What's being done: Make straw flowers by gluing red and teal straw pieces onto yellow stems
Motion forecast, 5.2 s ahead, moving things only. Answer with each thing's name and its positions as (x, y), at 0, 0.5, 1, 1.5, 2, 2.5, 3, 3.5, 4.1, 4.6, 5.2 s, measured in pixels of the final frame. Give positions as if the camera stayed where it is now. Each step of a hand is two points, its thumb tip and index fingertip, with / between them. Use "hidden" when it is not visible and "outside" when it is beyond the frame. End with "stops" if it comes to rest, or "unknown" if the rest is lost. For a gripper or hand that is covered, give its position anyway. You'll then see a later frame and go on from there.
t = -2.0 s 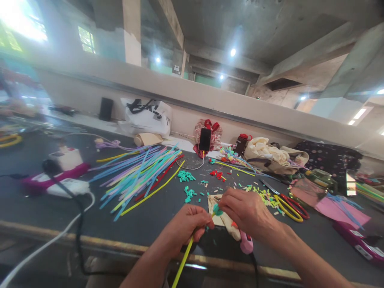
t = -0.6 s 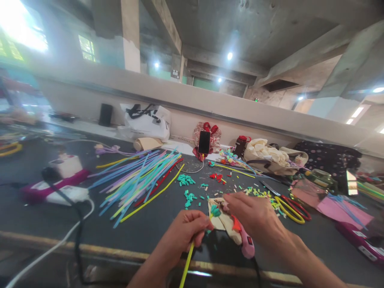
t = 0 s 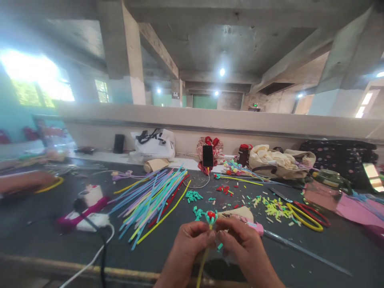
red and teal straw flower on yellow stem: (211, 218) (208, 213) (217, 226) (216, 241) (216, 234) (213, 243) (234, 268) (237, 275) (235, 275) (231, 274) (232, 270)
left hand: (217, 234)/(213, 244) (217, 229)/(214, 234) (218, 240)/(216, 240) (219, 250)/(217, 255) (221, 258)/(218, 249) (215, 263)/(217, 254) (227, 273)/outside (230, 281)/outside (229, 282)/outside (225, 277)/outside (226, 274)/(230, 280)
right hand: (220, 234)/(213, 228) (219, 242)/(212, 236) (212, 248)/(208, 257) (212, 261)/(203, 263) (210, 263)/(207, 271) (207, 265)/(202, 277) outside/(232, 248) outside/(231, 267) outside/(228, 273) outside/(230, 250) (234, 285)/(229, 266)

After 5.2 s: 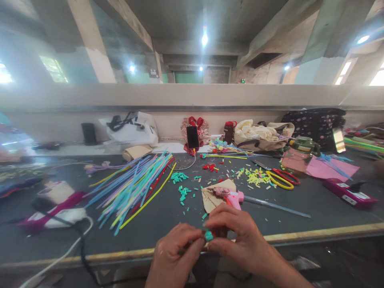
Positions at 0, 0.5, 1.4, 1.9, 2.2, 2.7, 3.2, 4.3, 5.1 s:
red and teal straw flower on yellow stem: (209, 236) (207, 234) (203, 232) (201, 229) (196, 229) (198, 236) (201, 235) (202, 235) (197, 234)
right hand: (209, 248)/(205, 234) (210, 262)/(205, 222) (204, 242)/(202, 232) (204, 253)/(203, 216) (201, 248)/(200, 223) (198, 247)/(196, 235) (199, 263)/(196, 221) (200, 247)/(195, 232) (200, 256)/(192, 223)

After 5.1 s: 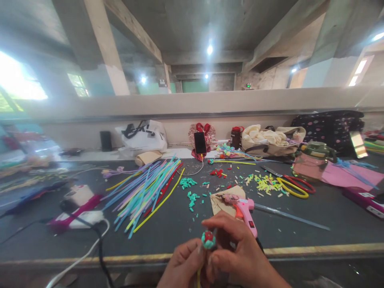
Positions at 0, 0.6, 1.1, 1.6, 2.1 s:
red and teal straw flower on yellow stem: (208, 240) (212, 243) (212, 243) (207, 235) (200, 231)
left hand: (206, 244)/(211, 265) (214, 252)/(209, 254) (211, 246)/(209, 257) (208, 243)/(207, 253) (201, 239)/(206, 253)
right hand: (212, 262)/(203, 229) (208, 259)/(203, 237) (211, 252)/(204, 240) (214, 248)/(208, 217) (210, 235)/(203, 226)

